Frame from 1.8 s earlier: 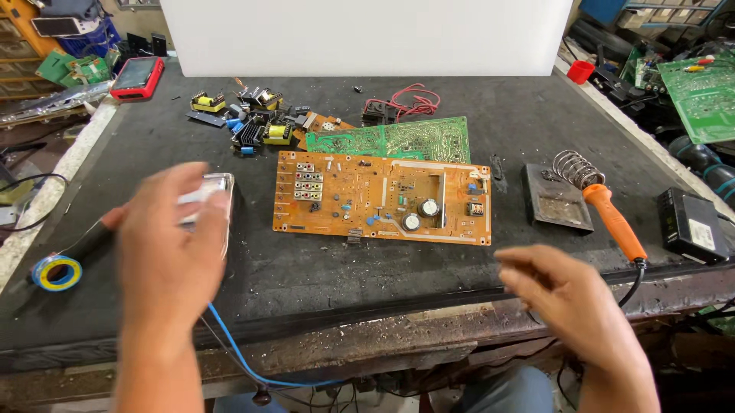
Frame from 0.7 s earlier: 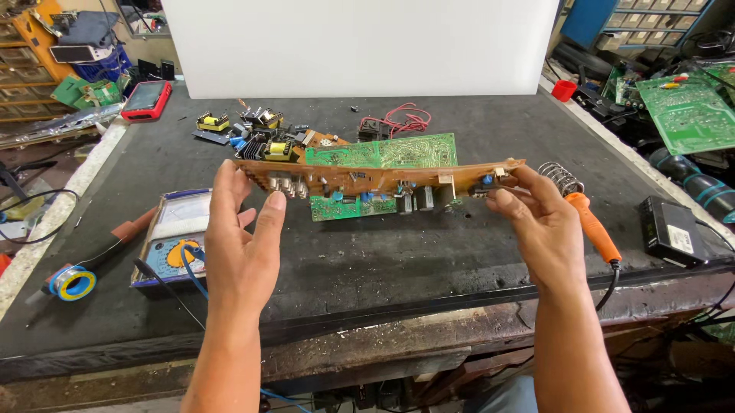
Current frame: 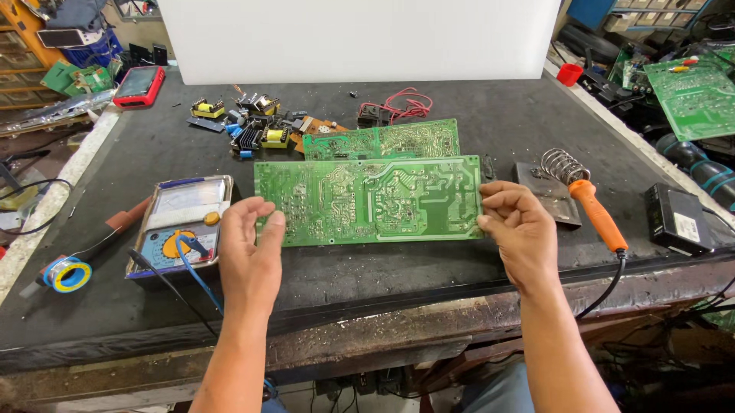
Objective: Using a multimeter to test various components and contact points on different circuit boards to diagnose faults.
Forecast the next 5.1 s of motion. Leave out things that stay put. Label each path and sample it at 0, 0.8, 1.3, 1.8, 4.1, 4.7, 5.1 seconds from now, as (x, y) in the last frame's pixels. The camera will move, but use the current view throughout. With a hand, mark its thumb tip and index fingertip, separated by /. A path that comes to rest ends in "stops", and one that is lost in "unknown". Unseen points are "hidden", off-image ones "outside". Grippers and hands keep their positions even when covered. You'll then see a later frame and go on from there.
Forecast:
analog multimeter with orange dial: (184, 226) (187, 223) (283, 214) (314, 217) stops
red test probe with blue lead: hidden hidden hidden hidden hidden (530, 246) (449, 219)
grey test probe with black lead: hidden hidden hidden hidden hidden (422, 323) (399, 266)
left hand: (281, 218)/(266, 205) (233, 254)/(185, 247) (339, 269)/(285, 264) (350, 282)/(294, 249) unknown
right hand: (478, 218)/(490, 205) (381, 287)/(380, 277) (383, 324)/(378, 324) (362, 354)/(364, 352) (416, 369)/(409, 354) (516, 233)/(504, 237) (435, 211)/(430, 202)

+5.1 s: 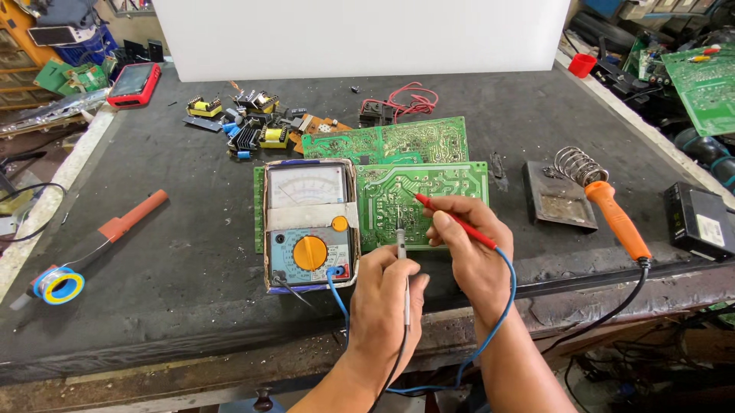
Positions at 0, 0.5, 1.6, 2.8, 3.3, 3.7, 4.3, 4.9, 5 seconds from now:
analog multimeter with orange dial: (310, 225) (302, 222) (296, 218) stops
red test probe with blue lead: (456, 223) (448, 227) (444, 226) (439, 225) stops
grey test probe with black lead: (403, 273) (396, 274) (383, 269) stops
left hand: (420, 278)/(414, 266) (411, 271)/(405, 262) (391, 267)/(388, 250) stops
right hand: (441, 215)/(436, 204) (430, 222)/(432, 212) (428, 222)/(426, 213) (423, 222)/(419, 211) stops

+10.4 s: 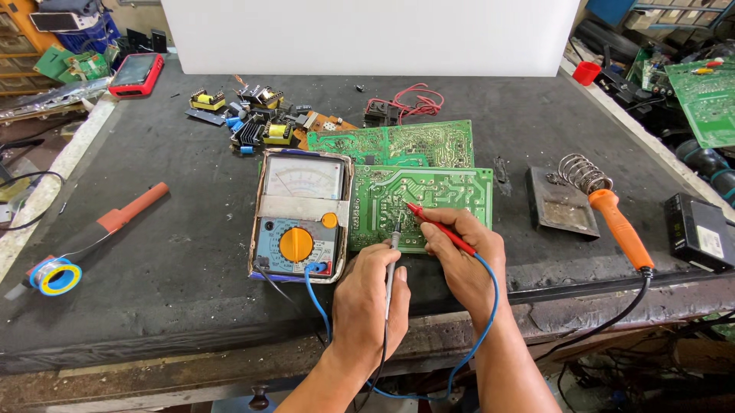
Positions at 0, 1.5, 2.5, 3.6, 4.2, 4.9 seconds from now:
red test probe with blue lead: (442, 228) (447, 253) (449, 259) (455, 253) (451, 254) (443, 242)
grey test probe with black lead: (390, 273) (387, 288) stops
left hand: (398, 270)/(397, 255) (394, 282)/(391, 273) (394, 279)/(393, 271) stops
right hand: (426, 226)/(422, 215) (426, 245)/(426, 245) (426, 250)/(426, 252) (435, 243)/(435, 244) (431, 245)/(432, 248) (426, 239)/(423, 228)

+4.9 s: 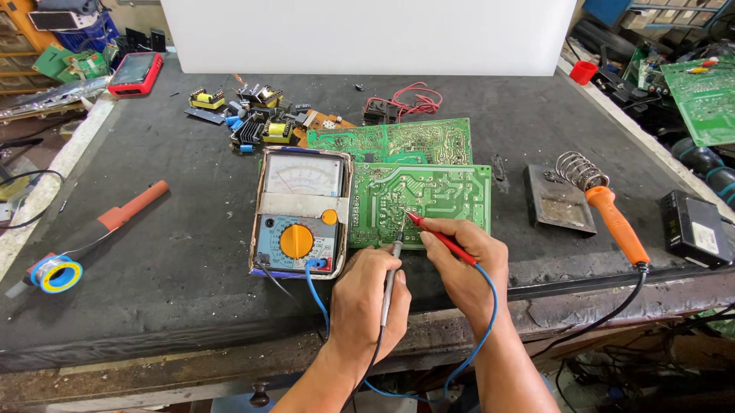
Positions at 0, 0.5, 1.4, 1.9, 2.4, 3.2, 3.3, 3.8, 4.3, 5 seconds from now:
red test probe with blue lead: (442, 237) (440, 237) (436, 238) (441, 235) (443, 236) (465, 229) stops
right hand: (426, 235)/(422, 223) (424, 235)/(421, 225) (421, 236)/(419, 224) (425, 236)/(421, 226) (426, 234)/(423, 223) (448, 222)/(447, 217) stops

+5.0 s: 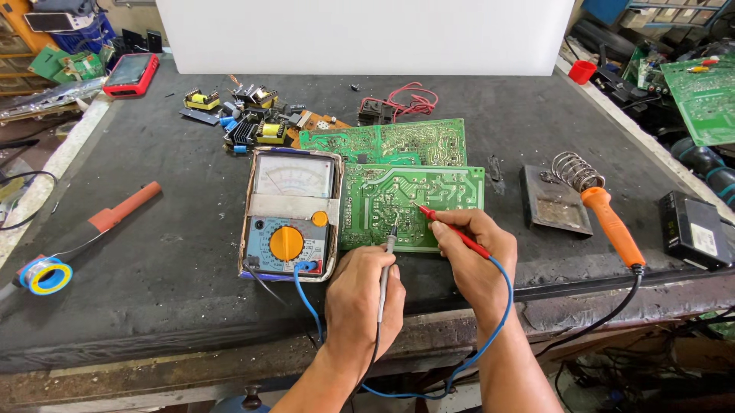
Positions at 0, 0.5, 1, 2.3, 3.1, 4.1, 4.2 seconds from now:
red test probe with blue lead: (455, 232) (454, 232) (495, 255) (530, 187) (534, 206) stops
grey test probe with black lead: (385, 276) (386, 277) (328, 324) (387, 281) stops
left hand: (391, 267)/(391, 263) (392, 270)/(392, 265) (340, 331)/(351, 306) (394, 278)/(404, 266) stops
right hand: (438, 224)/(435, 218) (437, 225)/(435, 219) (474, 243)/(483, 234) (503, 173)/(494, 184) (498, 203)/(498, 216) (513, 200)/(501, 219) (508, 200)/(493, 221)

